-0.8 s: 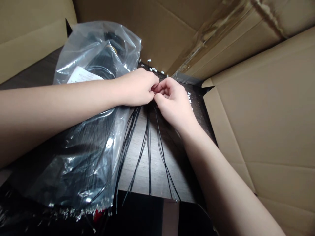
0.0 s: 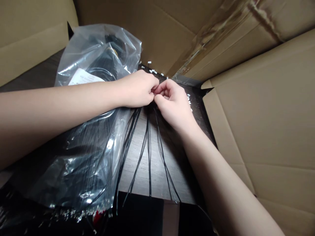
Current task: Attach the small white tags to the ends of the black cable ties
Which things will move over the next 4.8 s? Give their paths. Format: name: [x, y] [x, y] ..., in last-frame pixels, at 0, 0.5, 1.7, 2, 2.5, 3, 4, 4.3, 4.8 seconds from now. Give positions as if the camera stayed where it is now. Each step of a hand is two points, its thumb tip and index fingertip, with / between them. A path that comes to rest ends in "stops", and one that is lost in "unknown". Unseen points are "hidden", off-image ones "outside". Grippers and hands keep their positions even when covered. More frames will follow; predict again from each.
thin black wire strand (cable tie): [203, 210] hidden [206, 209] [205, 209] [206, 209] [207, 209] [169, 132] stops
small white connector tag: hidden hidden [159, 87] [159, 86] [157, 86] [158, 85] [160, 87] [158, 88] [161, 77]
left hand: [148, 97]/[152, 99] [147, 97]/[150, 99] [155, 89]/[155, 94] [155, 89]/[155, 93] [155, 90]/[152, 96] [156, 90]/[153, 95] [160, 92]/[156, 92] [159, 91]/[156, 92] [161, 79]/[158, 83]
right hand: [156, 98]/[156, 95] [156, 98]/[156, 95] [156, 89]/[160, 88] [156, 87]/[161, 86] [156, 88]/[160, 87] [158, 87]/[159, 87] [164, 82]/[166, 81] [163, 82]/[162, 80] [162, 78]/[159, 77]

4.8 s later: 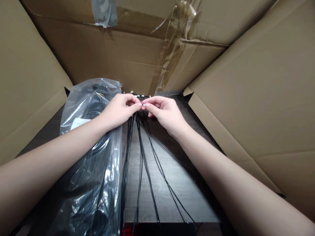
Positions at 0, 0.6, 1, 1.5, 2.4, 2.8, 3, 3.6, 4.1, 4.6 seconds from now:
right hand: [142, 105]/[141, 104] [142, 103]/[144, 102] [144, 102]/[145, 101] [145, 102]/[147, 100] [142, 104]/[145, 105] stops

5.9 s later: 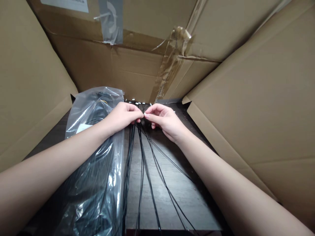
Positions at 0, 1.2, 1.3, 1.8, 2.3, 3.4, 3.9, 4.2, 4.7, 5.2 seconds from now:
left hand: [142, 116]/[141, 120] [142, 116]/[141, 120] [143, 115]/[142, 119] [145, 115]/[145, 118] [144, 114]/[143, 118] [147, 114]/[144, 119] [145, 114]/[144, 119] [145, 114]/[143, 119] [146, 113]/[142, 120] [151, 115]/[143, 120]
right hand: [142, 116]/[147, 115] [140, 115]/[145, 115] [140, 115]/[146, 114] [142, 114]/[147, 113] [146, 111]/[148, 109] [145, 112]/[142, 110] [143, 112]/[143, 110] [143, 111]/[147, 111] stops

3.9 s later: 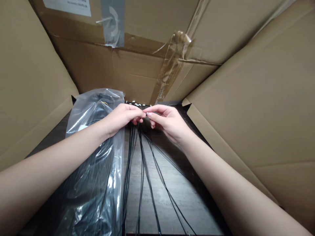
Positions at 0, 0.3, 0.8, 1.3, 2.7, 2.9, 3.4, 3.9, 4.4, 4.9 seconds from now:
left hand: [146, 116]/[144, 121] [146, 115]/[144, 121] [147, 115]/[143, 121] [151, 117]/[144, 122] [149, 115]/[145, 120] [149, 115]/[144, 119] [152, 114]/[144, 114] [149, 113]/[145, 113] [147, 114]/[147, 113] [149, 118]/[147, 119]

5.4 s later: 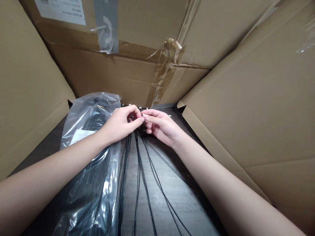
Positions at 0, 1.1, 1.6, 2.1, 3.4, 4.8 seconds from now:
small white connector tag: [143, 116] [143, 115] [144, 116] [144, 117] [144, 122] [144, 125]
left hand: [145, 119]/[141, 121] [144, 118]/[141, 117] [144, 118]/[143, 116] [142, 117]/[144, 118] [143, 124]/[144, 124] [141, 128]/[142, 128]
right hand: [143, 116]/[142, 114] [142, 117]/[143, 114] [141, 117]/[142, 114] [142, 116]/[142, 114] [142, 120]/[143, 117] [141, 123]/[142, 121]

